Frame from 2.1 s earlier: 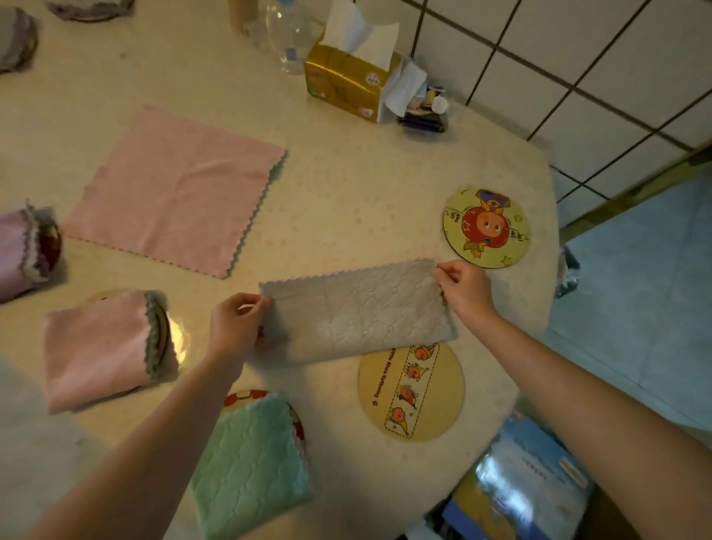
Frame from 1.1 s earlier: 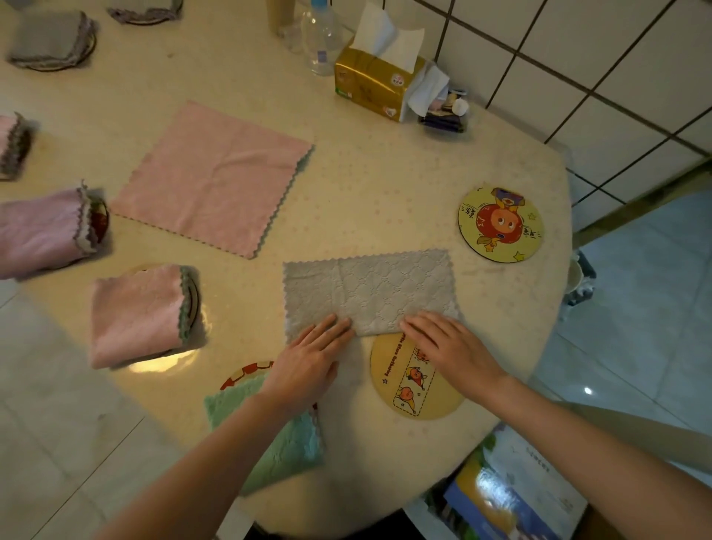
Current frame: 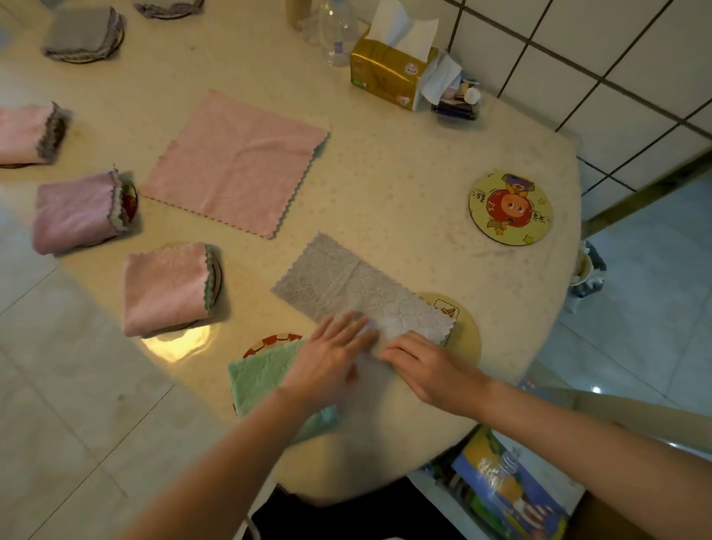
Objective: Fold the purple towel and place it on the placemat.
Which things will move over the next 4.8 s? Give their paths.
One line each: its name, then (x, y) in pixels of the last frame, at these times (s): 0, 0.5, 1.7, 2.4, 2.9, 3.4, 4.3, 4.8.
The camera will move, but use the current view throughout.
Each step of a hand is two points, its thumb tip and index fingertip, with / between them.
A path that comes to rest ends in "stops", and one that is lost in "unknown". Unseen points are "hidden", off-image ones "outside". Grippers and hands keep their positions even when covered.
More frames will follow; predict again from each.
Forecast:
grey and purple towel: (362, 298) (366, 306) (323, 282) (326, 282) (330, 288) (345, 272) (435, 350) (438, 354)
left hand: (354, 367)/(378, 328) (385, 358)/(386, 339) (321, 313)/(295, 300) (327, 312)/(327, 301) (291, 286)/(280, 278) (317, 276)/(311, 272) (399, 306)/(391, 293) (366, 302)/(367, 289)
right hand: (400, 364)/(379, 354) (428, 305)/(387, 296) (344, 261)/(361, 259) (356, 296)/(348, 272) (361, 277)/(371, 255) (381, 261)/(384, 259) (466, 369)/(473, 371) (484, 338)/(484, 328)

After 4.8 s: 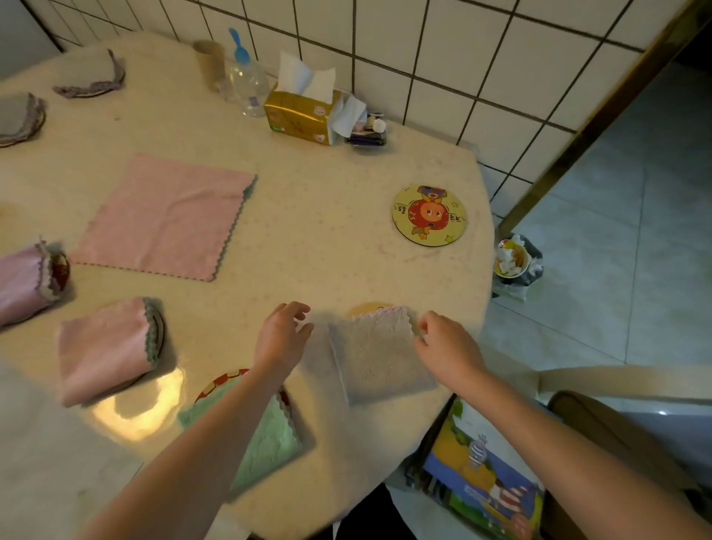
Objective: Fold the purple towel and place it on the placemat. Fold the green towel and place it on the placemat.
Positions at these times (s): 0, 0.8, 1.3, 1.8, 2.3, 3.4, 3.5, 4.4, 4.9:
grey and purple towel: (380, 355) (364, 344) stops
green and pink two-sided towel: (167, 217) (167, 217) (164, 214) (156, 205) (194, 174) (260, 278) (263, 277) (267, 271) (264, 271)
left hand: (309, 322)/(308, 309) (137, 288)/(156, 270) (140, 283)/(158, 269) (125, 269)/(141, 243) (107, 175)/(130, 161) (188, 254)/(186, 258) (198, 245)/(194, 249) (194, 239)/(194, 229) (209, 320)/(226, 299)
right hand: (420, 332)/(420, 323) (189, 276)/(198, 266) (208, 272)/(198, 262) (177, 224)/(178, 229) (209, 131)/(214, 121) (327, 269)/(326, 268) (332, 261)/(329, 262) (332, 246)/(341, 243) (329, 347)/(302, 307)

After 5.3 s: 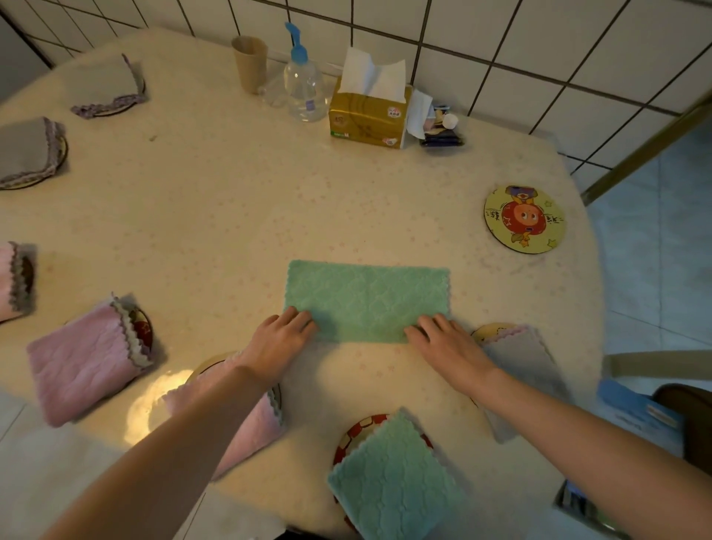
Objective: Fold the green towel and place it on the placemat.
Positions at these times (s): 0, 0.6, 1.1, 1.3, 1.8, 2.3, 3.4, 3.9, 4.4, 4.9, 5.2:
green and pink two-sided towel: (368, 302) (337, 312) (340, 319) (314, 299) (308, 301) (310, 301) (443, 263) (535, 214) stops
left hand: (299, 340)/(305, 334) (344, 384)/(348, 357) (344, 367)/(345, 349) (312, 332)/(321, 339) (289, 321)/(300, 325) (297, 330)/(282, 299) (401, 266)/(389, 257) (501, 196)/(495, 191) (495, 201)/(483, 196) (479, 211)/(473, 204) (478, 268)/(477, 263)
right hand: (457, 362)/(419, 332) (375, 388)/(354, 374) (409, 314)/(360, 318) (369, 310)/(371, 309) (329, 279)/(351, 282) (338, 293)/(359, 278) (490, 258)/(490, 249) (575, 221)/(574, 220) (569, 228)/(579, 227) (595, 242)/(594, 233) (601, 266)/(598, 257)

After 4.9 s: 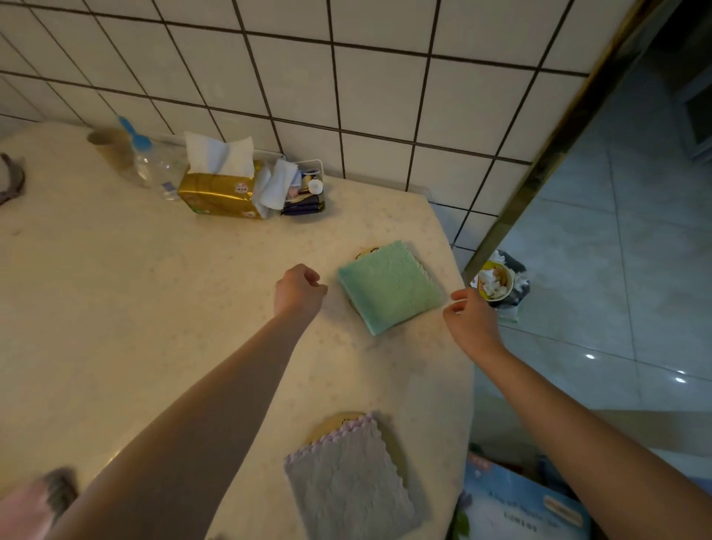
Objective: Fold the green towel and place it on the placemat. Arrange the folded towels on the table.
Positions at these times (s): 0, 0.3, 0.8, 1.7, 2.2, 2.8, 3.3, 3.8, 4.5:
grey and purple towel: (349, 483) (349, 483) (356, 500) (354, 471) (362, 468) (377, 447) stops
folded pink towel: (31, 510) (31, 510) (31, 510) (31, 510) (31, 510) (31, 510) (34, 534) outside outside
left hand: (322, 286)/(317, 278) (304, 356)/(302, 350) (341, 457)/(331, 432) (339, 473)/(341, 450) (333, 454)/(315, 435) outside/(68, 536) outside outside outside
right hand: (451, 309)/(454, 297) (449, 340)/(452, 327) (407, 303)/(410, 309) (397, 286)/(400, 278) (412, 293)/(425, 299) outside outside outside outside

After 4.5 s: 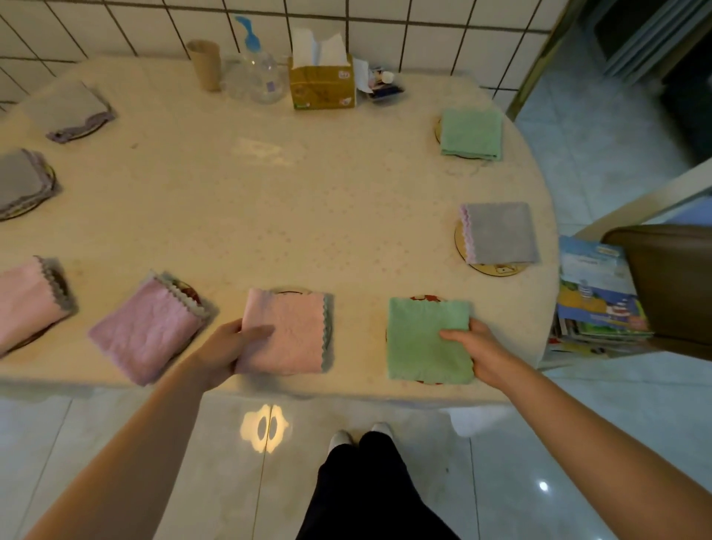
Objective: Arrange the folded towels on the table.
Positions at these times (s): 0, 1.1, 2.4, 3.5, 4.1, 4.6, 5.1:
folded green towel: (429, 341) (447, 337) (447, 337) (447, 337) hidden hidden hidden
folded pink towel: (285, 332) (304, 330) (304, 330) (304, 330) (304, 330) hidden hidden
folded purple towel: (148, 328) (148, 328) (174, 322) (220, 327) (241, 348) (241, 348) hidden
folded pink towel: (29, 303) (29, 303) (6, 300) (36, 313) stops
left hand: (272, 331)/(268, 327) (47, 327)/(47, 323) outside outside outside outside outside
right hand: (438, 334)/(440, 323) (177, 304)/(189, 289) (114, 303)/(135, 306) (150, 282)/(169, 269) (92, 141)/(103, 139) (75, 94)/(91, 103) (60, 96)/(85, 99)

